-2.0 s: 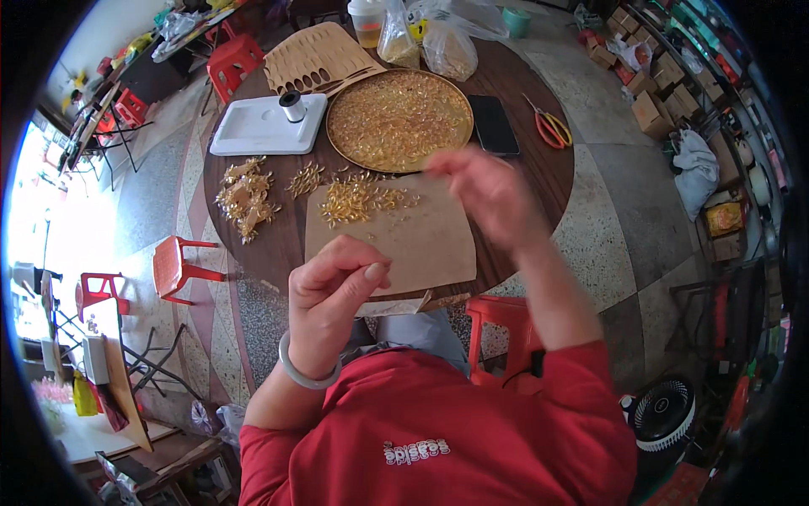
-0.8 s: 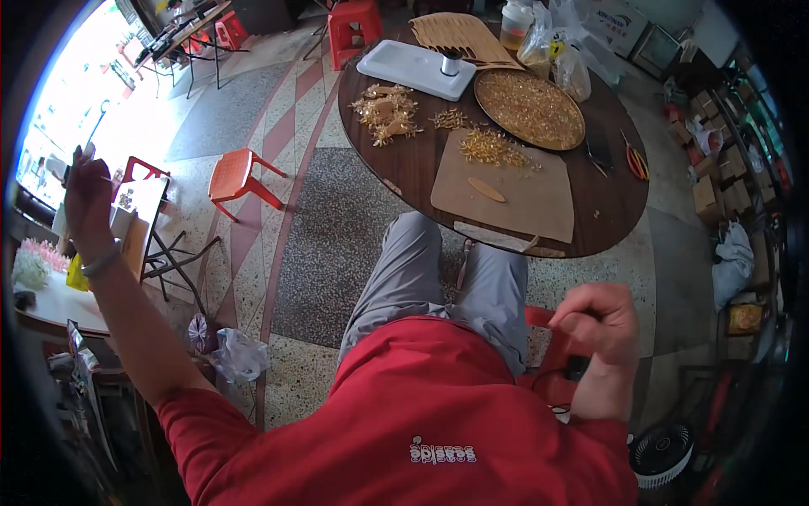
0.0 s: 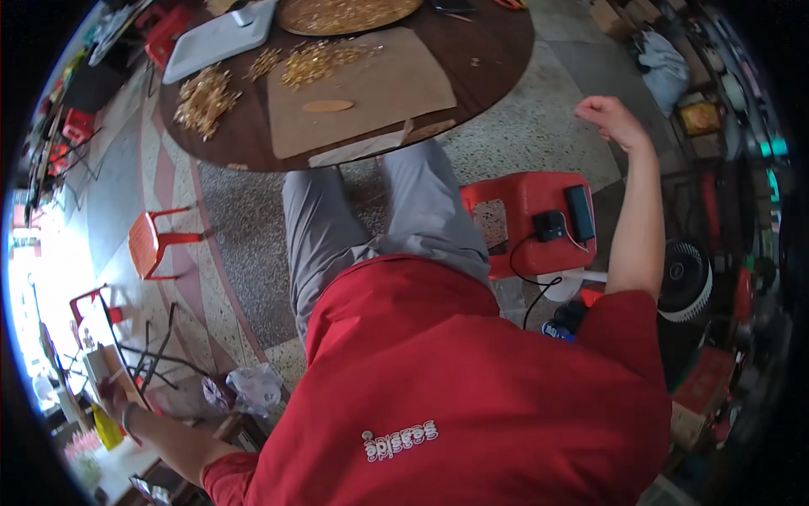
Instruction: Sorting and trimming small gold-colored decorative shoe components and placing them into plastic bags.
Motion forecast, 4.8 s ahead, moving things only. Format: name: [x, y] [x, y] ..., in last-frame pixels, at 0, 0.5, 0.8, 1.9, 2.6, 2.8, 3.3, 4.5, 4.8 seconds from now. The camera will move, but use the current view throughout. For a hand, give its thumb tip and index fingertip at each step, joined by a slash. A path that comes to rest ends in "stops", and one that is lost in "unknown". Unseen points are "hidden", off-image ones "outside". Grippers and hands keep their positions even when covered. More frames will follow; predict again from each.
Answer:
left hand: [90, 331]/[91, 329] [130, 243]/[132, 242] [141, 235]/[143, 235] [87, 347]/[89, 347] [140, 341]/[142, 342] [142, 339]/[143, 340] [144, 340]/[145, 337] [148, 348]/[149, 347] [149, 346]/[149, 345]
right hand: [579, 111]/[579, 116] [607, 87]/[606, 91] [616, 83]/[614, 81] [518, 50]/[513, 45] [589, 87]/[579, 88] [574, 99]/[565, 102] [556, 107]/[552, 108] [583, 100]/[578, 97] [581, 98]/[577, 96]

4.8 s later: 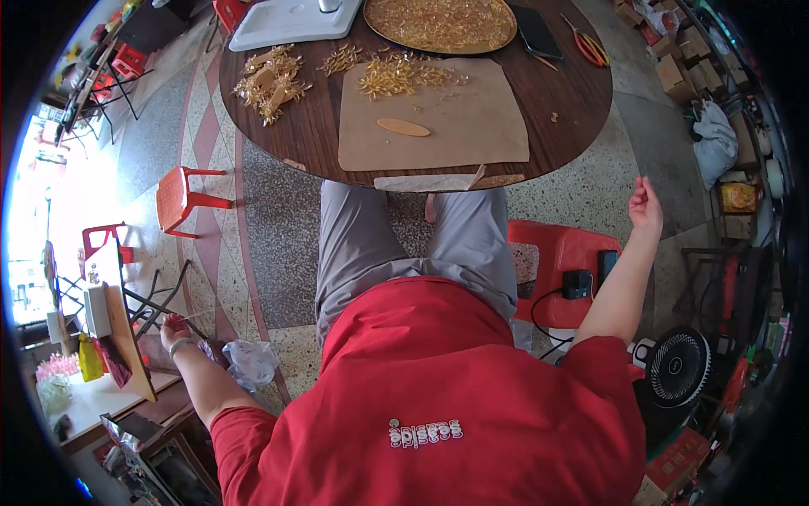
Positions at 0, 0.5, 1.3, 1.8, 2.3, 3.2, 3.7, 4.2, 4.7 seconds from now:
black smartphone: [536, 33] [536, 33] [536, 33] [536, 33] [542, 23] [542, 15] stops
long thin gold thread: [200, 314] [197, 314] [229, 303] hidden hidden hidden hidden hidden hidden
left hand: [163, 315]/[164, 314] [165, 316]/[167, 315] [172, 306]/[174, 306] [169, 308]/[172, 309] [169, 326]/[171, 326] [189, 323]/[191, 325] [186, 282]/[187, 282] [185, 286]/[185, 287] [193, 281]/[193, 281]
right hand: [646, 180]/[642, 177] [651, 177]/[648, 173] [653, 179]/[651, 178] [640, 117]/[635, 111] [547, 31]/[541, 33] [682, 111]/[679, 107] [693, 201]/[690, 189] [691, 203]/[683, 197] [655, 171]/[649, 163]

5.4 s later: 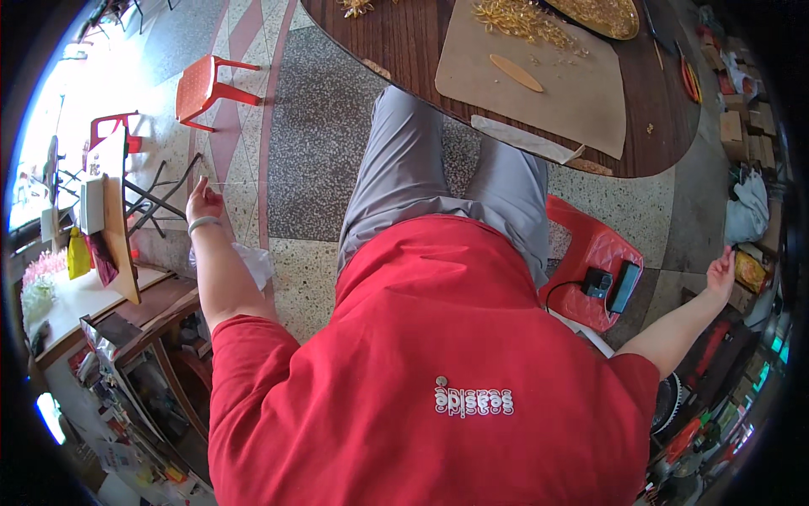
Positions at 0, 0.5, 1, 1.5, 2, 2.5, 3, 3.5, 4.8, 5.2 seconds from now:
left hand: [200, 180]/[202, 182] [196, 168]/[198, 160] [238, 175]/[240, 169] [231, 172]/[230, 172] [214, 161]/[215, 164] [217, 151]/[216, 153] [207, 159]/[210, 160] [166, 176]/[168, 181] [208, 155]/[209, 160] [217, 154]/[218, 159]
right hand: [731, 254]/[726, 244] [733, 272]/[732, 262] [742, 280]/[741, 271] [754, 269]/[753, 260] [739, 255]/[737, 247] [739, 262]/[738, 255] [766, 280]/[766, 267] [753, 264]/[752, 254] [744, 251]/[739, 243] [745, 256]/[743, 246]

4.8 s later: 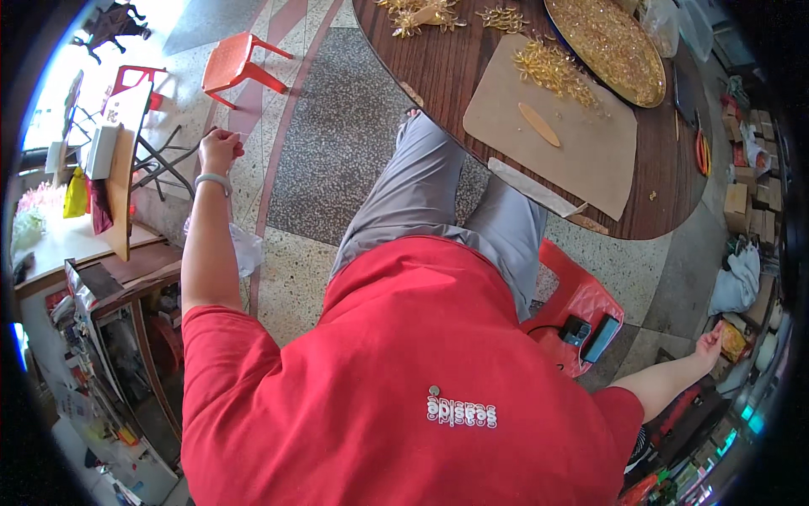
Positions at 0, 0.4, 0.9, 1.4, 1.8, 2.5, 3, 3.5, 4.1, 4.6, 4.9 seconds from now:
left hand: [237, 132]/[237, 137] [245, 133]/[245, 138] [253, 135]/[252, 139] [254, 140]/[252, 142] [258, 138]/[258, 140] [265, 141]/[264, 145] [257, 142]/[256, 148] [257, 148]/[256, 152] [260, 149]/[259, 153] [284, 158]/[285, 162] [243, 144]/[244, 150]
right hand: [724, 329]/[721, 321] [724, 334]/[724, 325] [726, 334]/[726, 326] [727, 334]/[727, 327] [725, 336]/[725, 329] [731, 350]/[732, 342] [725, 347]/[723, 340] [725, 344]/[723, 338] [723, 346]/[721, 344] [742, 350]/[740, 350] [720, 327]/[718, 322]

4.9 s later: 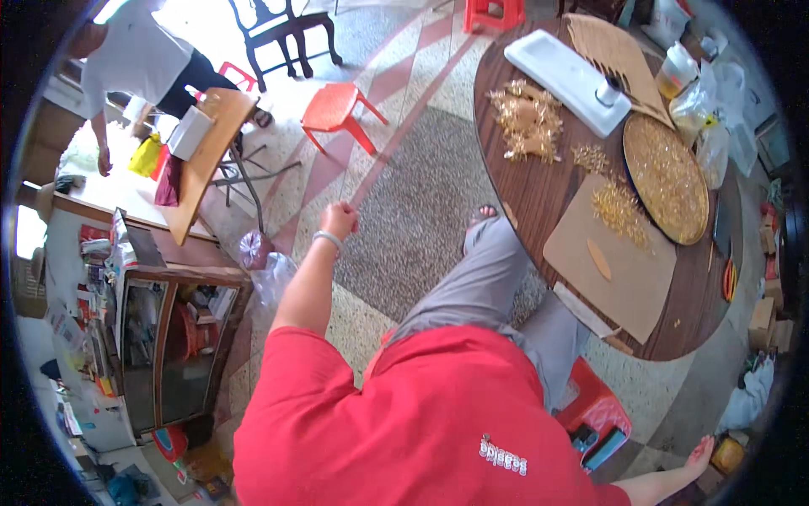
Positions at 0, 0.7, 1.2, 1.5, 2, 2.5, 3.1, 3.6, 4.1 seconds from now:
left hand: [353, 214]/[353, 219] [349, 224]/[348, 227] [337, 230]/[335, 233] [338, 236]/[338, 239] [327, 242]/[328, 244] [361, 238]/[359, 240] stops
right hand: [713, 438]/[713, 434] [715, 460]/[711, 468] [716, 455]/[717, 454] [723, 464]/[725, 461] [725, 434]/[728, 425] [713, 443]/[711, 443] [712, 462]/[709, 463] [703, 466]/[704, 461] [707, 456]/[708, 451]

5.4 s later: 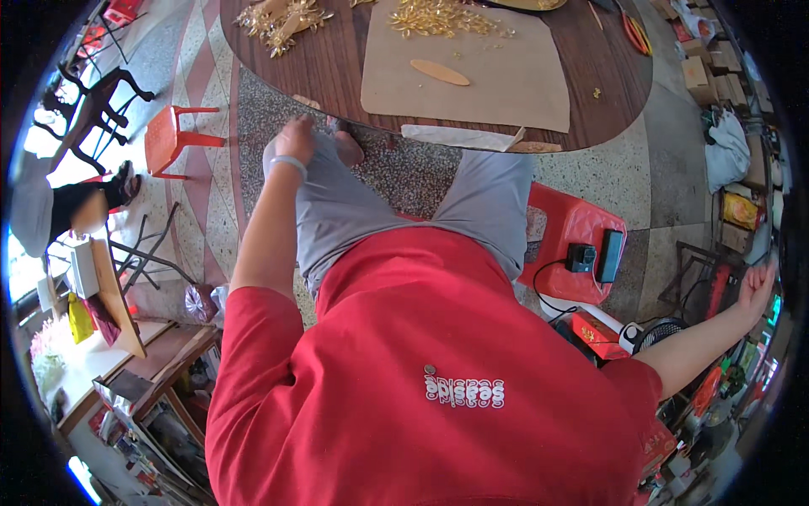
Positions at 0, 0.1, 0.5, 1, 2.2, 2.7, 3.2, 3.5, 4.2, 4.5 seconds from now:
flat oval tan card piece: [440, 72] [440, 72] [440, 72] [440, 72] [457, 76] [447, 135] [447, 143] [451, 145] [451, 149] [450, 151]
long thin gold thread: hidden hidden [539, 186] [585, 208] [549, 115] [483, 109] [478, 113] [481, 113] [479, 119] [477, 122]
left hand: [308, 128]/[308, 125] [329, 140]/[329, 131] [522, 229]/[532, 184] [477, 182]/[483, 144] [482, 69]/[478, 60] [463, 100]/[472, 103] [462, 105]/[471, 111] [469, 107]/[476, 111] [468, 113]/[474, 119] [463, 119]/[471, 122]
right hand: [772, 261]/[765, 275] [768, 248]/[764, 259] [543, 184]/[558, 186] [619, 170]/[620, 171] [563, 114]/[563, 118] [496, 111]/[496, 108] [491, 117]/[490, 112] [489, 118]/[491, 113] [485, 126]/[483, 119] [488, 126]/[483, 118]

